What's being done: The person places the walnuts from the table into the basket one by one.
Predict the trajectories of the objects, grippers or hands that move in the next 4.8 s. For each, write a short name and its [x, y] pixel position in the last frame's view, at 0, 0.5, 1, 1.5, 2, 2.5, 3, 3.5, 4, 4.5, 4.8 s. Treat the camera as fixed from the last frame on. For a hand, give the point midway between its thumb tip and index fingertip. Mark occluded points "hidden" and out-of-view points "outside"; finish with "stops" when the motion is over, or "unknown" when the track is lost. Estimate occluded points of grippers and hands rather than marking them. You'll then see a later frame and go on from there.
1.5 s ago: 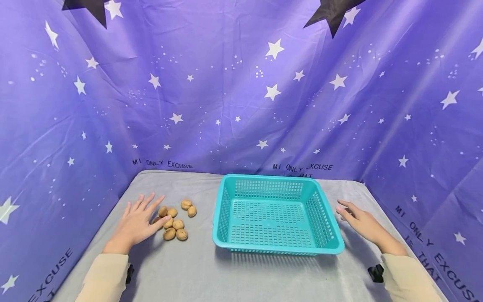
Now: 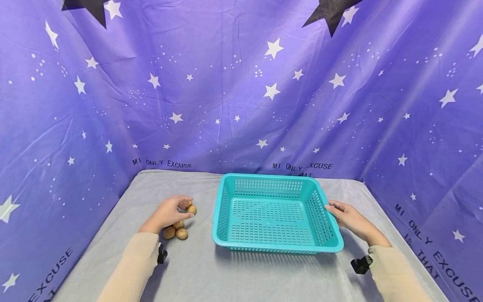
tan walnut: [192, 210] [192, 209] [192, 209] [193, 198] [209, 187] [242, 185] [271, 190] [279, 198] [277, 206] stops
left hand: [195, 208] [196, 211] [195, 210] [196, 199] [214, 189] [246, 187] [277, 192] [285, 200] [282, 208] [283, 207] [285, 203]

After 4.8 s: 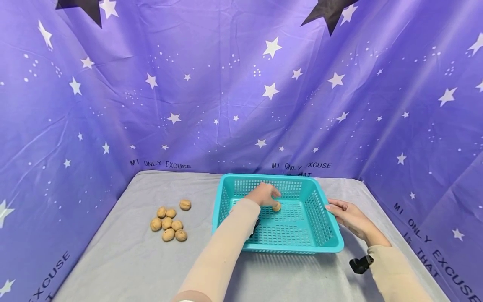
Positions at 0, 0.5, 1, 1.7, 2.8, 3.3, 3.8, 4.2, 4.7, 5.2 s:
tan walnut: [185, 205] [185, 205] [185, 205] [185, 205] [185, 205] [186, 202] [190, 191] [195, 183] [218, 177] [249, 180]
left hand: [284, 203] [282, 190] [262, 177] [211, 173] [190, 206] [191, 204] [195, 192] [201, 185] [224, 179] [255, 184]

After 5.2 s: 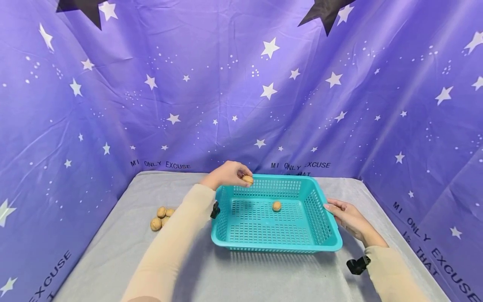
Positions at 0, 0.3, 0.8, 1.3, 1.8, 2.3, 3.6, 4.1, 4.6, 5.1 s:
tan walnut: [248, 180] [259, 186] [265, 196] [265, 204] stops
left hand: [254, 183] [266, 189] [272, 198] [272, 206] [272, 206] [274, 201] [245, 179] [220, 182] [206, 201] [187, 222]

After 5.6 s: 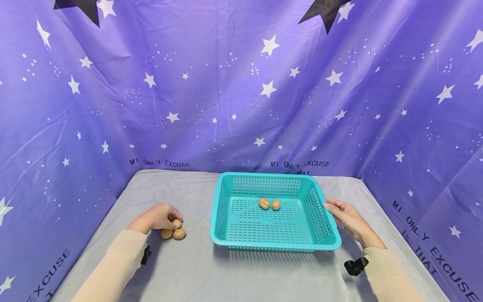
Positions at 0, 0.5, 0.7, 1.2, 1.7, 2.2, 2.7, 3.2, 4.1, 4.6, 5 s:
tan walnut: [177, 223] [176, 219] [177, 212] [186, 196] [209, 190] [232, 187] [248, 185] [253, 195] [256, 203] stops
left hand: [181, 226] [181, 220] [183, 214] [192, 197] [214, 191] [237, 188] [254, 186] [260, 196] [263, 204] [262, 198] [260, 190]

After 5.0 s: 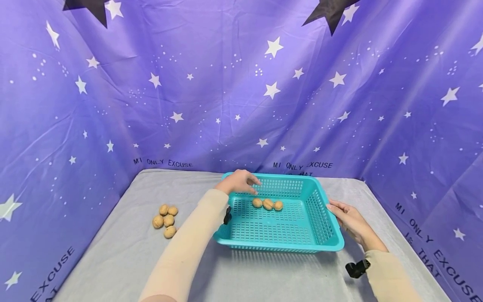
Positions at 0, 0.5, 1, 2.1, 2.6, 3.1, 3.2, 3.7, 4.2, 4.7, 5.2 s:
tan walnut: [183, 233] [183, 233] [183, 233] [183, 233] [184, 231] [188, 219] [190, 214] [200, 197] [223, 192] [245, 192] [249, 189]
left hand: [263, 190] [247, 181] [219, 175] [191, 230] [189, 236] [193, 222] [194, 217] [206, 199] [229, 195] [251, 194] [256, 192]

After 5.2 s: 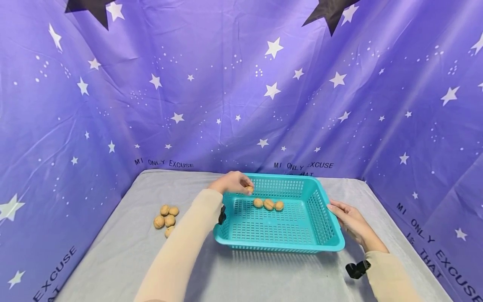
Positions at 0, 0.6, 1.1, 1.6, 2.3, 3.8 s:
tan walnut: [249, 190] [250, 195] [247, 202] stops
left hand: [256, 192] [257, 197] [254, 203] [255, 202] [258, 190] [199, 175]

